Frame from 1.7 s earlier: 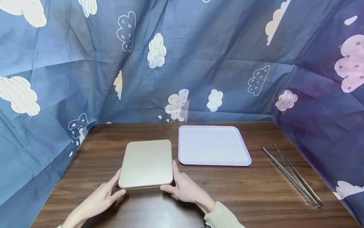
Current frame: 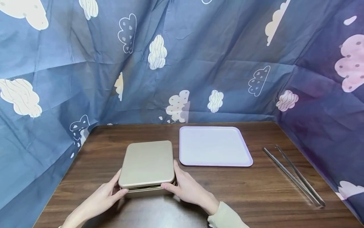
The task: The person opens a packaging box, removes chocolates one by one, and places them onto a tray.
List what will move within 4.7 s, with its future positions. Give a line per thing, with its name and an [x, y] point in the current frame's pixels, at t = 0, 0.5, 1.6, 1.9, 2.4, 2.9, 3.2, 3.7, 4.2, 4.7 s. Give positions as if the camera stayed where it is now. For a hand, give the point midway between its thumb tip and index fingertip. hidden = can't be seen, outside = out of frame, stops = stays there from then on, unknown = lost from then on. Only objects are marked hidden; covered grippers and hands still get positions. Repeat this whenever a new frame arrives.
gold square tin lid: [148, 163] [148, 161] [143, 136] [146, 122] [152, 110] [148, 108] [148, 112] [153, 122] [153, 129] [153, 135]
left hand: [132, 177] [131, 173] [128, 139] [127, 123] [136, 108] [131, 104] [133, 107] [138, 119] [139, 129] [141, 135]
right hand: [174, 170] [173, 167] [174, 142] [175, 128] [179, 116] [177, 109] [176, 110] [178, 117] [178, 126] [179, 132]

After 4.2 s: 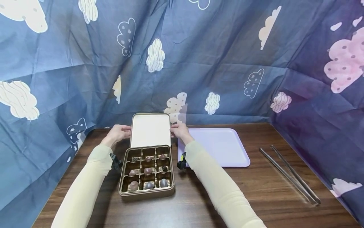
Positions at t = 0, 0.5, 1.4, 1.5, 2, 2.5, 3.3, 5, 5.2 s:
gold square tin lid: [151, 131] [151, 137] stops
metal tongs: [291, 176] [291, 176] [291, 176] [291, 176] [291, 176] [291, 176] [291, 176] [289, 169] [284, 161]
left hand: [137, 131] [139, 137] [140, 139] [139, 140] [136, 148] [130, 155] [131, 168] stops
right hand: [176, 128] [177, 134] [173, 132] [172, 132] [179, 142] [197, 144] [261, 146] [296, 174] [293, 163]

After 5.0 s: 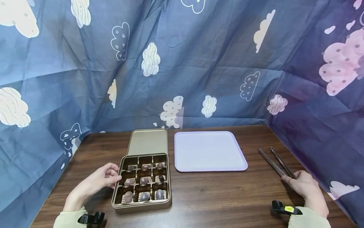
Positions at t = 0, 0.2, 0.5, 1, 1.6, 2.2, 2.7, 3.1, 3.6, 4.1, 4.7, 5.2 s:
metal tongs: [286, 172] [282, 164] [268, 151] [246, 143] [212, 146] [177, 159] [151, 162] [142, 162] [139, 158] [140, 158] [138, 158] [136, 158]
right hand: [294, 177] [290, 166] [280, 157] [258, 149] [227, 152] [195, 162] [169, 164] [162, 159] [160, 152] [155, 155] [148, 154] [143, 155]

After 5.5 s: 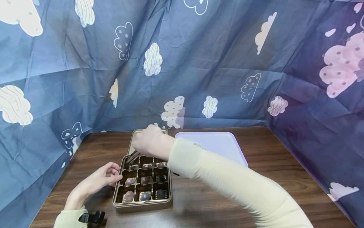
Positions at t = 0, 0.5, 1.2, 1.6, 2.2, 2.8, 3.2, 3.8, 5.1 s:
metal tongs: [136, 153] [157, 130] [194, 126] [200, 129] [197, 132] [195, 132] [192, 134] [178, 140] [146, 170]
dark square chocolate: [129, 163] [146, 140] [181, 134] [186, 136] [184, 138] stops
right hand: [150, 147] [173, 127] [208, 125] [212, 129] [208, 133] [207, 134] [204, 135] [189, 140] [162, 164]

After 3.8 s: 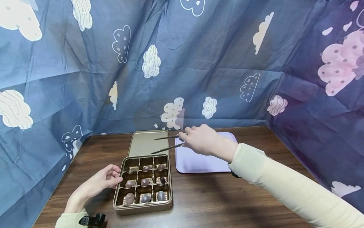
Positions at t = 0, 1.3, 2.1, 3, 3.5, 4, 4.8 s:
metal tongs: [177, 141] [146, 171] [140, 174] [153, 154] [188, 138] [203, 136] [199, 141]
brown milk chocolate: [130, 184] [130, 184] [129, 183] [135, 163] [169, 144] [186, 142] [183, 147]
right hand: [188, 141] [161, 166] [152, 170] [171, 150] [202, 136] [216, 136] [211, 142]

